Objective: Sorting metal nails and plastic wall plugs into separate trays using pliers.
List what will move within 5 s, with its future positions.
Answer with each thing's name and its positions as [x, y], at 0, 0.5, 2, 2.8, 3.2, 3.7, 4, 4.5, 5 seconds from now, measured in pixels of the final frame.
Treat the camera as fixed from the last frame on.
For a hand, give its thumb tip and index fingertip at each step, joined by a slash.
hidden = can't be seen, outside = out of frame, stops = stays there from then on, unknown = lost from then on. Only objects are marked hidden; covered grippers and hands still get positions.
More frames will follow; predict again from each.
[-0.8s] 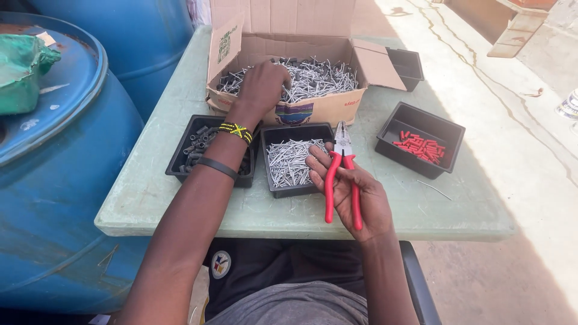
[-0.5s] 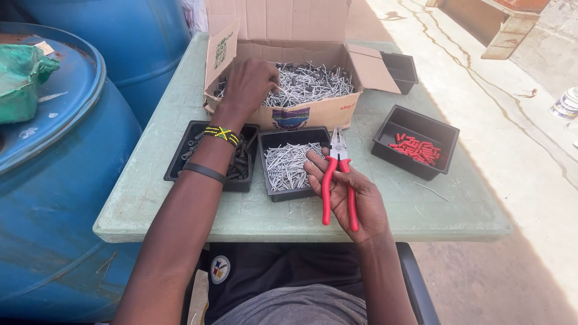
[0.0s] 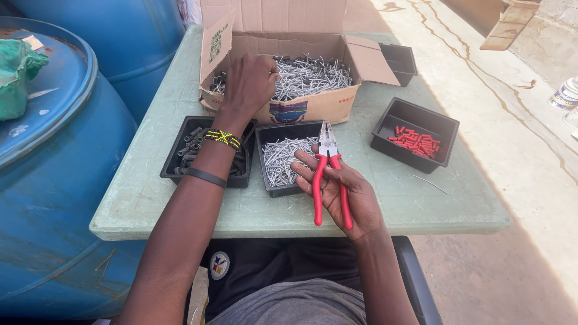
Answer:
red-handled pliers: [329, 166] [322, 168] [328, 166] [315, 165] [316, 170] [319, 170] [308, 172] stops
bent metal nail: [275, 75] hidden [320, 124] [308, 132] [319, 134] [322, 135] [302, 135] stops
left hand: [278, 74]/[275, 72] [284, 78]/[285, 85] [309, 153]/[313, 150] [349, 216]/[349, 215] [352, 229]/[337, 234] [353, 225]/[341, 235] [327, 202]/[331, 201] [296, 139]/[299, 131] [298, 136]/[295, 139]
right hand: [325, 169]/[311, 149] [318, 182]/[306, 154] [328, 182]/[313, 156] [307, 184]/[299, 182] [298, 181]/[288, 179] [296, 187]/[285, 187] [305, 183]/[293, 184] [293, 166]/[283, 171] [311, 163]/[289, 165]

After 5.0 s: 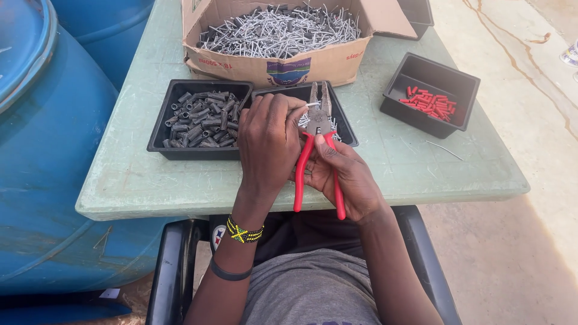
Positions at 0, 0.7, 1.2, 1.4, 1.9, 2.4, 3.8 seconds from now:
red-handled pliers: [319, 142] [318, 145] [330, 143] [323, 145] [332, 142] [330, 141] [312, 148]
bent metal nail: [311, 105] [307, 102] [297, 92] [302, 91] hidden hidden hidden
left hand: [304, 104]/[301, 107] [299, 105]/[302, 110] [284, 96]/[288, 100] [291, 97]/[295, 105] [291, 83]/[289, 87] [295, 42]/[295, 45] [304, 91]/[289, 89]

